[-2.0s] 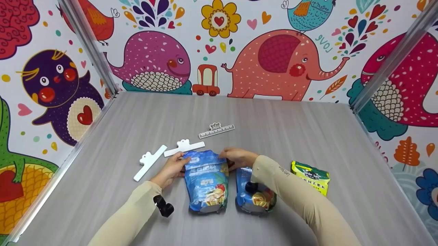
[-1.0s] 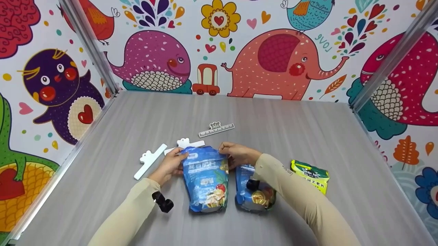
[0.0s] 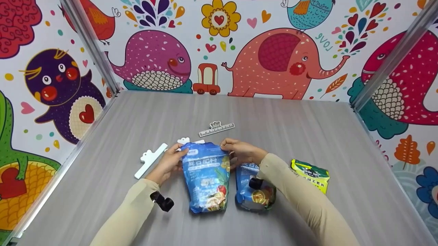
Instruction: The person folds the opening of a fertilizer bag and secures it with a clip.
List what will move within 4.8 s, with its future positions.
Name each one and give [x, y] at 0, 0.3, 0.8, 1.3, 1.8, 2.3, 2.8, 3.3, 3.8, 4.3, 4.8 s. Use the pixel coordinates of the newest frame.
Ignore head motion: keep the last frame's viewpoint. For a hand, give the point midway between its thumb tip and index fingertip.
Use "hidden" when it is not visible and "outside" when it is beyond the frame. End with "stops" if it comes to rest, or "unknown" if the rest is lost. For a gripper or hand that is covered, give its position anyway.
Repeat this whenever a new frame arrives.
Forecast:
blue fertilizer bag: [207, 178] [207, 177] [206, 176] [206, 175] [206, 173] [206, 171] [205, 168] [205, 165] [205, 161] [205, 159] [205, 156]
left hand: [188, 153] [188, 152] [188, 150] [187, 148] [188, 148] [186, 146] [186, 144] [186, 142] [186, 140] stops
right hand: [221, 151] [221, 150] [222, 149] [222, 148] [222, 146] [221, 144] [221, 142] [221, 140] [221, 138] stops

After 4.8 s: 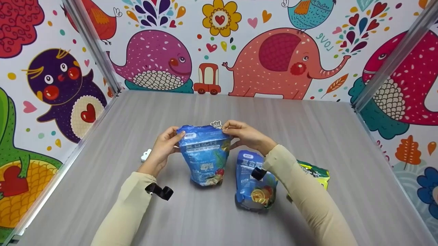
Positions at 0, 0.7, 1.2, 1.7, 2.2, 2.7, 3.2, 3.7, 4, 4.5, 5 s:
right hand: [222, 134] [222, 134] [222, 134] [222, 134] [222, 131] [222, 129] [223, 127] [222, 128] [219, 130] [214, 135] [210, 144]

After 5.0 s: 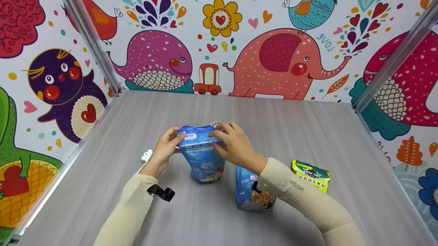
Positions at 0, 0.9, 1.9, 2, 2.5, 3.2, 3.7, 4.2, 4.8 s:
blue fertilizer bag: [205, 154] [205, 154] [205, 157] [205, 157] [205, 159] [205, 161] [205, 164] stops
left hand: [186, 136] [185, 137] [186, 139] [186, 140] [186, 142] [185, 146] [185, 147] [189, 143] [198, 147]
right hand: [210, 144] [207, 148] [206, 152] [206, 152] [205, 153] [205, 153] [206, 153] stops

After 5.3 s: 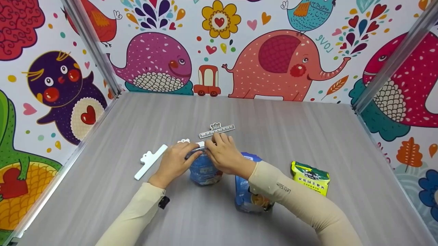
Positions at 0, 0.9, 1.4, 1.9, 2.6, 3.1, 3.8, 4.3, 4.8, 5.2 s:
left hand: [200, 154] [199, 157] [199, 159] [199, 161] [197, 162] [195, 162] [195, 161] [194, 162] [192, 162] [190, 163]
right hand: [207, 153] [206, 154] [207, 157] [209, 158] [212, 161] [213, 162] [215, 160] [216, 159] stops

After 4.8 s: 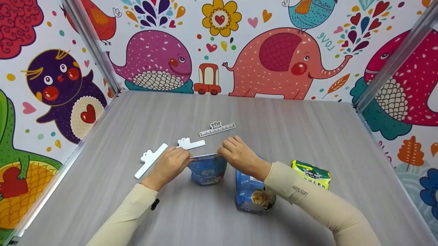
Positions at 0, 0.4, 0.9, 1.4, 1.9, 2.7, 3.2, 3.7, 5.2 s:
right hand: [218, 157] [219, 157] [219, 159] [220, 159] [221, 160] [223, 159] stops

